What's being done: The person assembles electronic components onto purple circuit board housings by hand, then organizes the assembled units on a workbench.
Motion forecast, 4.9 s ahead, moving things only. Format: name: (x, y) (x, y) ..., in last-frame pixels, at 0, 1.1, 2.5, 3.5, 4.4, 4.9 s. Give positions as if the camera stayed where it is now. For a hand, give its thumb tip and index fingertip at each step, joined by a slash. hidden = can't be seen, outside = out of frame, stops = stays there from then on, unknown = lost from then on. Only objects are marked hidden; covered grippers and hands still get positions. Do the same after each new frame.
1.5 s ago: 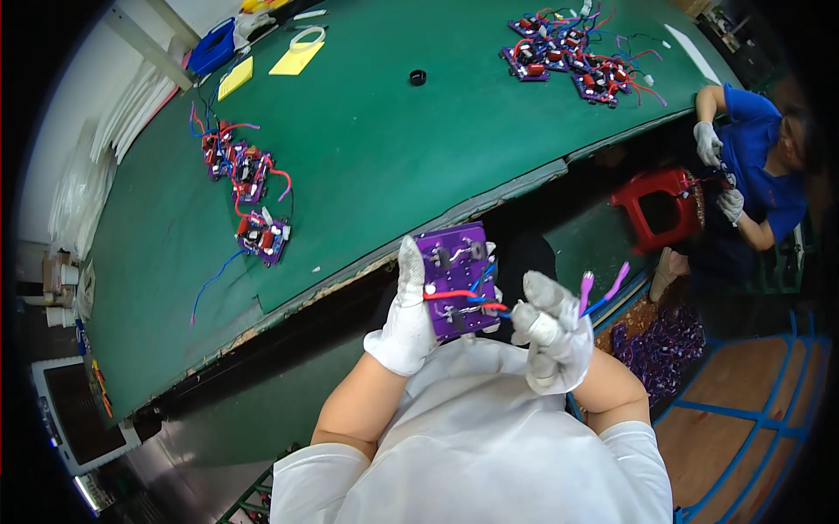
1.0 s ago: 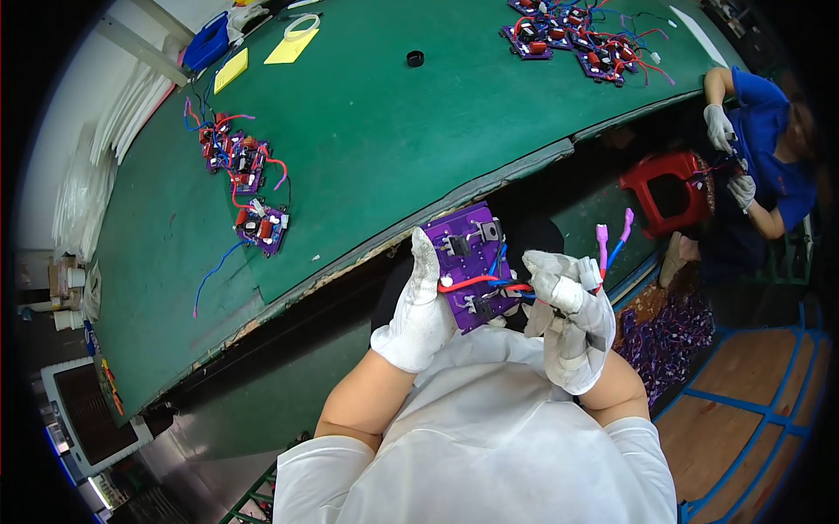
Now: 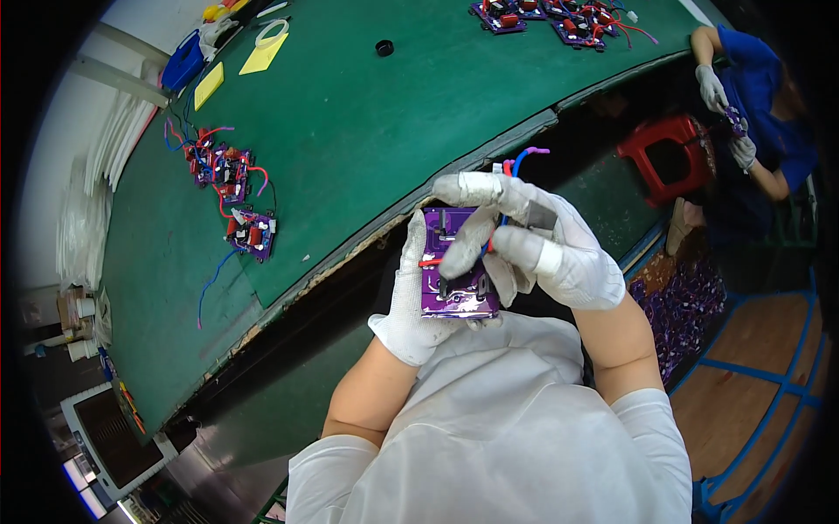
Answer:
purple circuit board with red and blue wires: (459, 263) (481, 204) (447, 234) (451, 263) (452, 251) (508, 311)
left hand: (419, 216)/(475, 204) (450, 246)/(406, 209) (446, 217)/(440, 192) (392, 218)/(453, 201) (371, 215)/(426, 194) (506, 257)/(507, 276)
right hand: (517, 227)/(450, 191) (557, 163)/(533, 153) (462, 269)/(460, 209) (499, 255)/(498, 241) (548, 244)/(539, 241) (524, 180)/(506, 186)

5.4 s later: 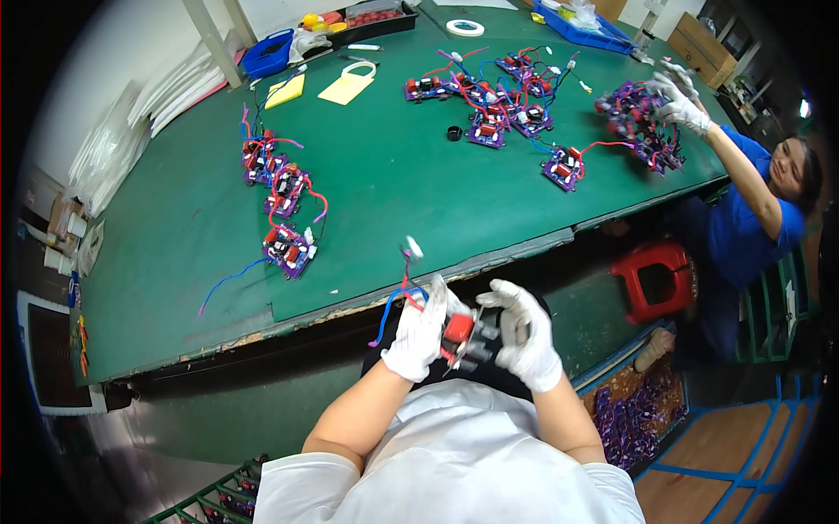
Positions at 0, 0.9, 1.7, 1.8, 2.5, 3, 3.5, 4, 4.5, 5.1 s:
purple circuit board with red and blue wires: (465, 335) (517, 346) (496, 335) (499, 338) (488, 335) (494, 294) (498, 306) (491, 309) (481, 311) (429, 313)
left hand: (443, 284)/(454, 313) (497, 367)/(505, 318) (463, 311)/(470, 316) (479, 324)/(469, 303) (450, 323)/(459, 299) (500, 315)/(478, 270) (466, 299)/(468, 282) (412, 288)/(460, 279) (405, 299)/(448, 282) (419, 300)/(461, 267)
right hand: (493, 361)/(496, 284) (565, 336)/(485, 300) (498, 339)/(525, 306) (499, 342)/(529, 308) (527, 308)/(514, 300) (513, 322)/(523, 289) (547, 312)/(524, 293) (568, 313)/(524, 298) (529, 331)/(508, 305) (455, 345)/(455, 300)

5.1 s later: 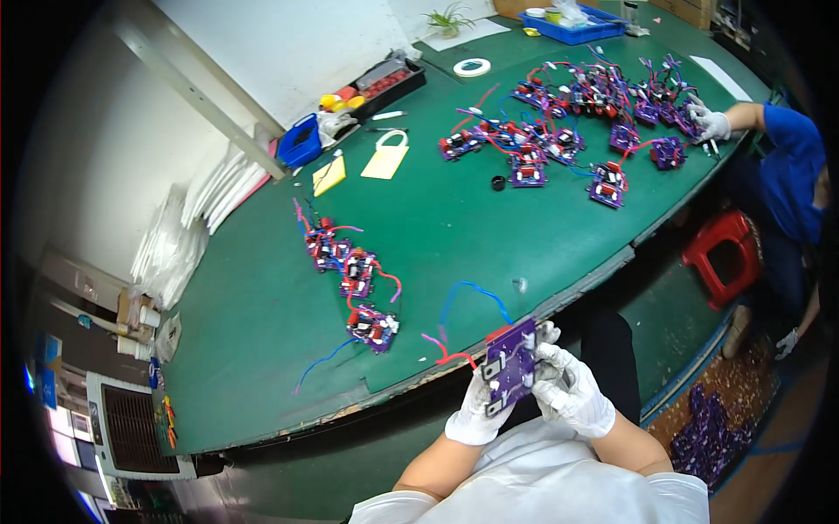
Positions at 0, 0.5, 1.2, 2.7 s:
purple circuit board with red and blue wires: (509, 365) (411, 275) (342, 283) (342, 283)
purple circuit board with red capacitors: (565, 145) (565, 145) (565, 145) (550, 137)
left hand: (496, 359)/(530, 318) (417, 282)/(402, 265) (458, 273)/(440, 251) (514, 137)/(486, 110)
right hand: (537, 389)/(531, 348) (568, 357)/(570, 324) (616, 249)/(616, 238) (571, 174)/(577, 163)

